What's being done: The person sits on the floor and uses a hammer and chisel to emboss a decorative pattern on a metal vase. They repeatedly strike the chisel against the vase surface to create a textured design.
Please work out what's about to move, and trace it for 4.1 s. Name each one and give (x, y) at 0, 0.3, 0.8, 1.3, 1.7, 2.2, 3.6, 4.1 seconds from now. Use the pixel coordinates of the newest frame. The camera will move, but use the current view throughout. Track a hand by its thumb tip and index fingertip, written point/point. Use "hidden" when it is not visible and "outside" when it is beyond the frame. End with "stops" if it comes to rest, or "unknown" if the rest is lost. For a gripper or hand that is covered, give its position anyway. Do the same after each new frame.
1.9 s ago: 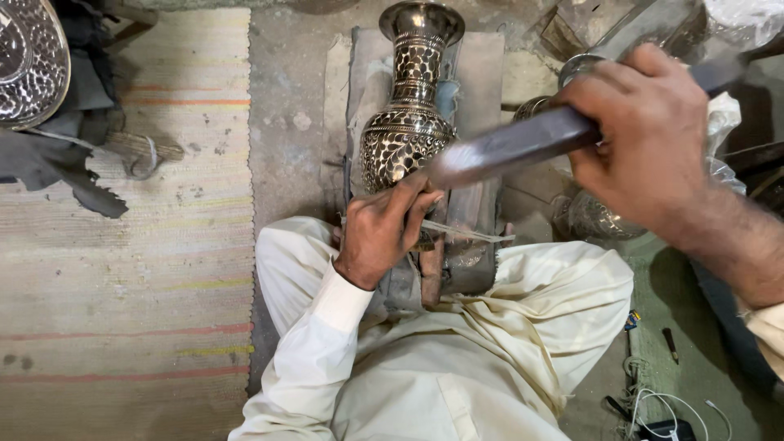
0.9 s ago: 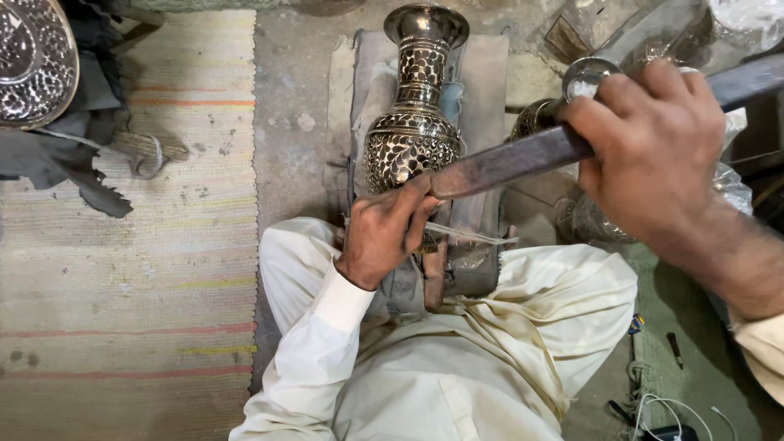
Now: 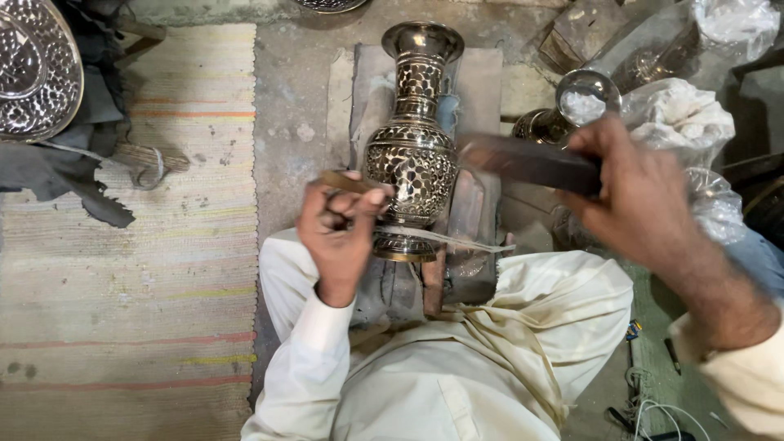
dark wooden hammer stick: (566, 170) (529, 231) (473, 245) (483, 249) (501, 251) (517, 243) (597, 249) (596, 254)
small brown-handled chisel: (355, 186) (337, 197) (373, 216) (375, 200) (443, 147) (471, 182) (476, 188) (478, 189)
left hand: (379, 192)/(364, 180) (348, 199)/(333, 177) (385, 223)/(376, 201) (387, 208)/(376, 176) (440, 173)/(455, 130) (457, 200)/(492, 168) (459, 197)/(496, 175) (458, 202)/(497, 181)
right hand: (566, 195)/(581, 150) (518, 226)/(505, 222) (443, 266)/(458, 244) (445, 274)/(462, 255) (484, 258)/(476, 239) (492, 261)/(503, 249) (551, 253)/(580, 243) (543, 264)/(567, 247)

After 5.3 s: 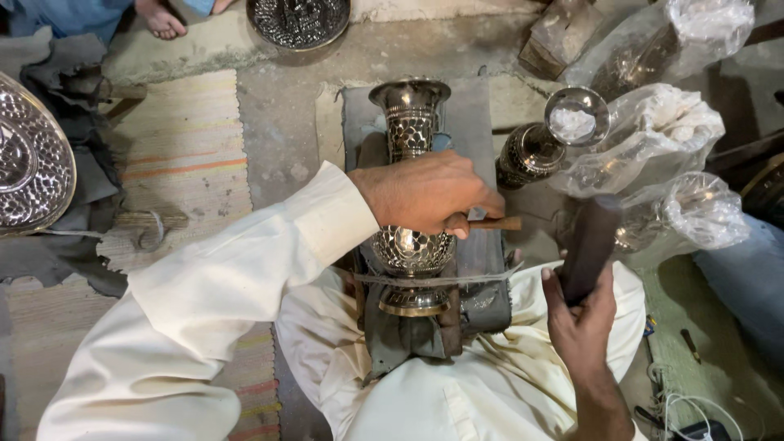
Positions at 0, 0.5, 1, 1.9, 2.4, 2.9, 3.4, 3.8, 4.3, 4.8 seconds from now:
dark wooden hammer stick: (586, 257) (554, 264) (547, 260) (607, 274) (573, 289) (554, 272) (541, 273) (556, 273) (530, 272) (513, 226)
small brown-handled chisel: (484, 224) (480, 224) (480, 226) (482, 228) (483, 232) (482, 233) (489, 233) (486, 236) (487, 204) (409, 213)
left hand: (464, 233)/(498, 212) (462, 235)/(500, 212) (464, 243)/(496, 216) (467, 244)/(489, 219) (466, 247)/(497, 224) (466, 249)/(498, 226) (471, 247)/(498, 223) (465, 246)/(497, 227) (472, 227)/(484, 204) (429, 221)/(413, 196)
right hand: (542, 276)/(567, 258) (544, 281)/(564, 262) (520, 279)/(538, 270) (545, 276)/(567, 267) (541, 283)/(563, 274) (546, 286)/(569, 274) (533, 295)/(550, 276) (535, 284)/(555, 275) (530, 300)/(542, 280) (503, 260)/(511, 243)

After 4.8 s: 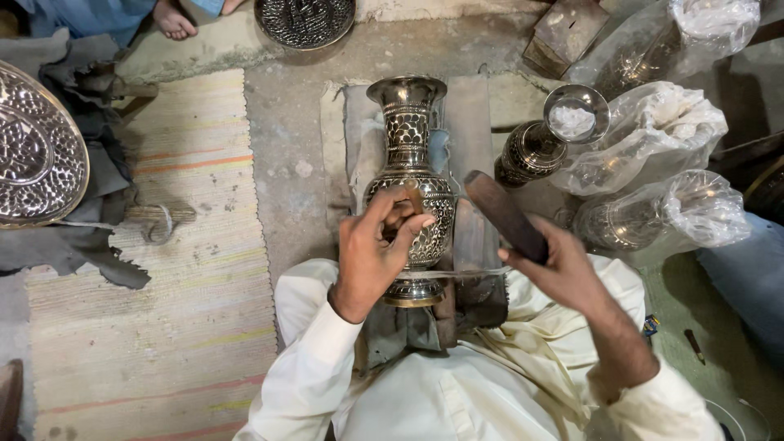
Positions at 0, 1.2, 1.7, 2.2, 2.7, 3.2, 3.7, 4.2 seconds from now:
dark wooden hammer stick: (514, 224) (540, 124) (521, 119) (540, 90) (531, 123) (539, 144) (561, 146) (533, 132)
small brown-handled chisel: (408, 208) (411, 204) (415, 199) (417, 201) (427, 203) stops
left hand: (428, 217)/(413, 192) (433, 209)/(416, 192) (434, 210)/(418, 182) (434, 212)/(422, 182) (436, 218)/(430, 185) (432, 217)/(419, 188) stops
right hand: (504, 257)/(512, 241) (533, 136)/(526, 116) (525, 132)/(527, 101) (547, 135)/(538, 108) (559, 140)/(551, 112) (563, 165)/(557, 130) (561, 160)/(549, 133) (539, 149)/(541, 121)

